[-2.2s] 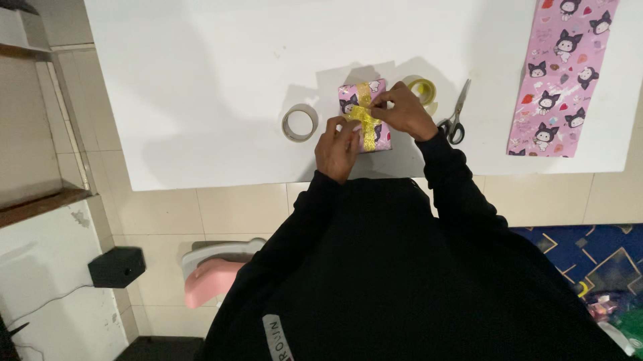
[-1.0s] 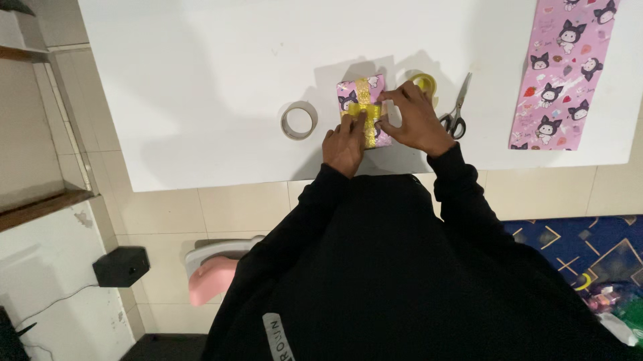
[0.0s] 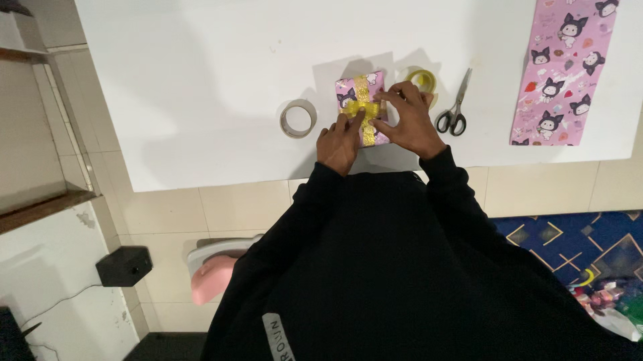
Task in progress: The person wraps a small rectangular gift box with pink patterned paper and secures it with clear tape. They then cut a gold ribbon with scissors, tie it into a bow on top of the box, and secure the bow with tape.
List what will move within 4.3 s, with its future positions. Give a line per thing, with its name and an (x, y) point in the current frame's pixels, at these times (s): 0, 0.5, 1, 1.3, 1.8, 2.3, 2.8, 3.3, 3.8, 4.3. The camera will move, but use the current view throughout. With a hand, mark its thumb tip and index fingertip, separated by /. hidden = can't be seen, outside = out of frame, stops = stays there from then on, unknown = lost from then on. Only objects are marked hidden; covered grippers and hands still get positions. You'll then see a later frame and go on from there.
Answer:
short gold ribbon strip: (361, 107) (361, 107) (384, 96) (409, 71) (396, 69) (380, 38) stops
clear tape roll: (297, 119) (297, 119) (297, 119) (296, 117) (294, 117) (310, 110) (325, 117) (331, 139) (341, 145) (345, 147)
left hand: (356, 134)/(361, 111) (358, 131)/(362, 107) (320, 115)/(305, 93) (312, 125)/(294, 117) (311, 126)/(304, 119) (320, 131)/(311, 129) (330, 140)/(323, 142) (346, 147)/(325, 120) (354, 144)/(343, 120) (356, 148)/(347, 123)
right hand: (373, 127)/(376, 99) (374, 123)/(375, 100) (387, 108)/(393, 93) (406, 92)/(416, 85) (399, 88)/(415, 75) (355, 117)/(355, 88) (347, 118)/(346, 106) (344, 136)/(344, 127) (353, 135)/(355, 130) (365, 126)/(368, 123)

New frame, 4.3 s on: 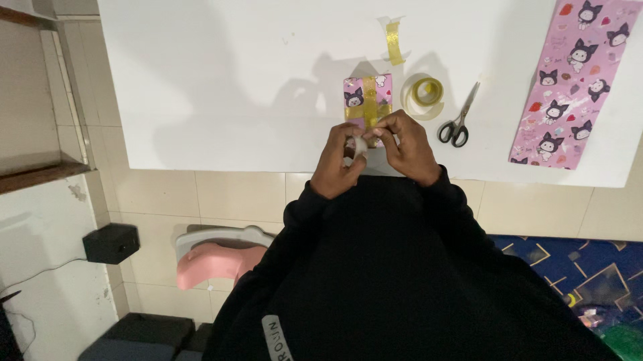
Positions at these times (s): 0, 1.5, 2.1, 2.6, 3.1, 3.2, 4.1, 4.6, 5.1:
clear tape roll: (356, 149) (363, 164) (359, 169) (361, 171) (360, 159) (360, 159) (360, 156) (360, 156) (353, 149)
black-handled scissors: (459, 119) (460, 117) (460, 132) (418, 181) (411, 168) (409, 167) (404, 161) (403, 159) (419, 147)
left hand: (366, 151)/(361, 126) (372, 148)/(371, 130) (365, 144)/(363, 137) (371, 145)/(377, 137) (374, 150)/(379, 130) (375, 149)/(380, 127) (374, 147)/(381, 124) (374, 148)/(382, 125) (364, 142)/(368, 114)
right hand: (377, 130)/(381, 127) (446, 135)/(466, 126) (457, 154)/(464, 132) (421, 200)/(419, 179) (415, 188)/(411, 168) (411, 185)/(407, 167) (409, 176)/(402, 160) (411, 174)/(402, 157) (416, 165)/(419, 143)

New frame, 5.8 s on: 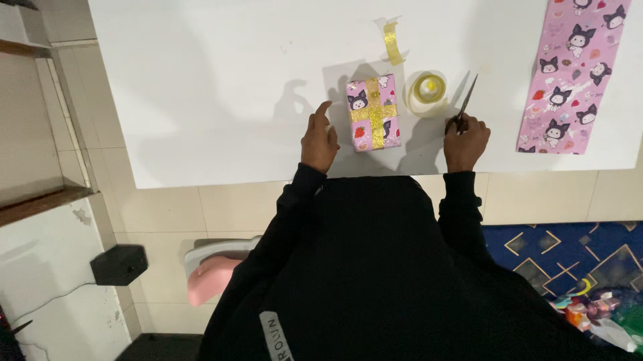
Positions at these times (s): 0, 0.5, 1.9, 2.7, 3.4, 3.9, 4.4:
short gold ribbon strip: (392, 43) (392, 43) (392, 43) (385, 39) (381, 63) (381, 119) (377, 123)
clear tape roll: (324, 139) (311, 134) stops
black-handled scissors: (461, 111) (458, 111) hidden (450, 121) stops
left hand: (331, 129)/(328, 102) (331, 127)/(330, 101) (334, 131)/(327, 98) (329, 118)/(330, 104) (339, 108)/(319, 83) (366, 115)/(347, 91) (355, 127)/(346, 86)
right hand: (450, 121)/(459, 119) (452, 124)/(463, 116) (423, 87)/(428, 74) (400, 59)/(399, 51) (398, 96)/(392, 89) (386, 145)/(379, 135) (387, 139)/(381, 133)

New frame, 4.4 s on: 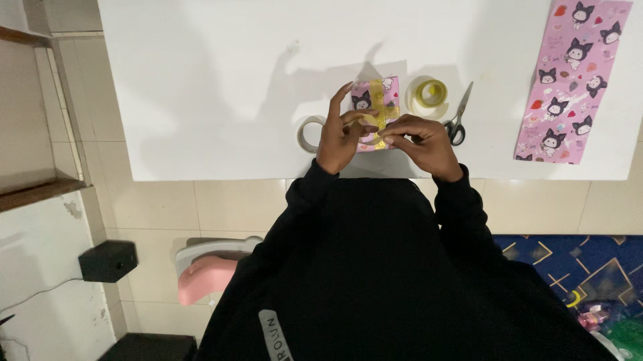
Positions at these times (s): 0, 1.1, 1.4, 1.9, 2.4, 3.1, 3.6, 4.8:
left hand: (356, 126)/(349, 86) (364, 130)/(364, 93) (362, 131)/(363, 87) (373, 151)/(345, 110) (370, 143)/(347, 111) (371, 144)/(350, 109) (367, 138)/(351, 109) (350, 129)/(324, 104)
right hand: (388, 139)/(382, 133) (381, 148)/(382, 145) (378, 149)/(381, 146) (383, 142)/(388, 140) (383, 145)/(387, 125) (384, 141)/(382, 138) (384, 141)/(382, 138) (387, 123)/(389, 122)

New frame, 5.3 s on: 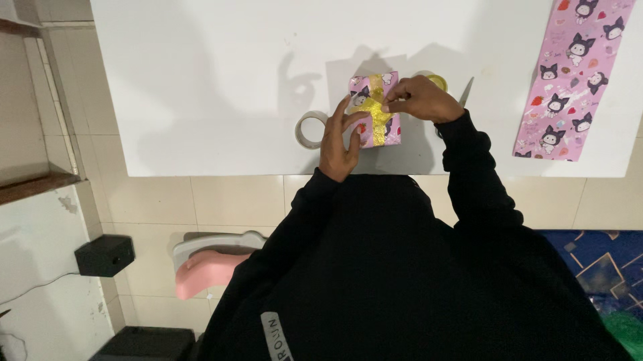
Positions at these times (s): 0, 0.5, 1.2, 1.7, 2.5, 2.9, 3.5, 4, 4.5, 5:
left hand: (357, 130)/(345, 96) (359, 139)/(364, 103) (363, 131)/(357, 103) (364, 136)/(359, 109) (359, 143)/(360, 106) (358, 143)/(358, 107) (364, 145)/(371, 112) (366, 143)/(368, 109) (362, 142)/(367, 108) (364, 141)/(362, 106)
right hand: (384, 110)/(389, 106) (384, 108)/(386, 104) (385, 107)/(388, 104) (383, 108)/(389, 102) (381, 108)/(385, 105) (382, 107)/(387, 105) (381, 109)/(385, 106) (381, 107)/(385, 104) (381, 106)/(390, 104) (387, 89)/(392, 96)

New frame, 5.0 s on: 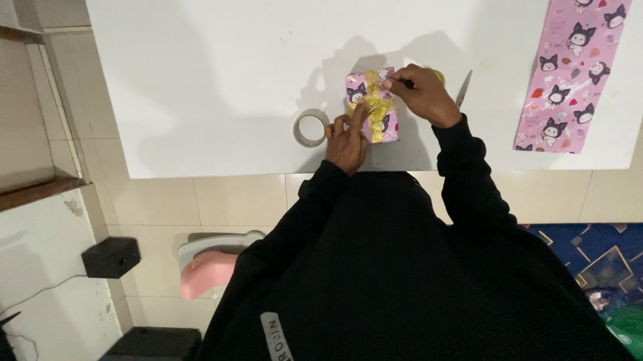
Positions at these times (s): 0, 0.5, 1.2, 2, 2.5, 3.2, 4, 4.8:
left hand: (362, 139)/(359, 103) (362, 141)/(364, 104) (364, 141)/(369, 105) (374, 141)/(374, 112) stops
right hand: (383, 85)/(389, 92) (379, 108)/(374, 91) (393, 92)/(391, 81) (381, 103)/(373, 95) (385, 98)/(380, 99) (378, 97)/(368, 104) (374, 100)/(357, 72) (376, 101)/(360, 80)

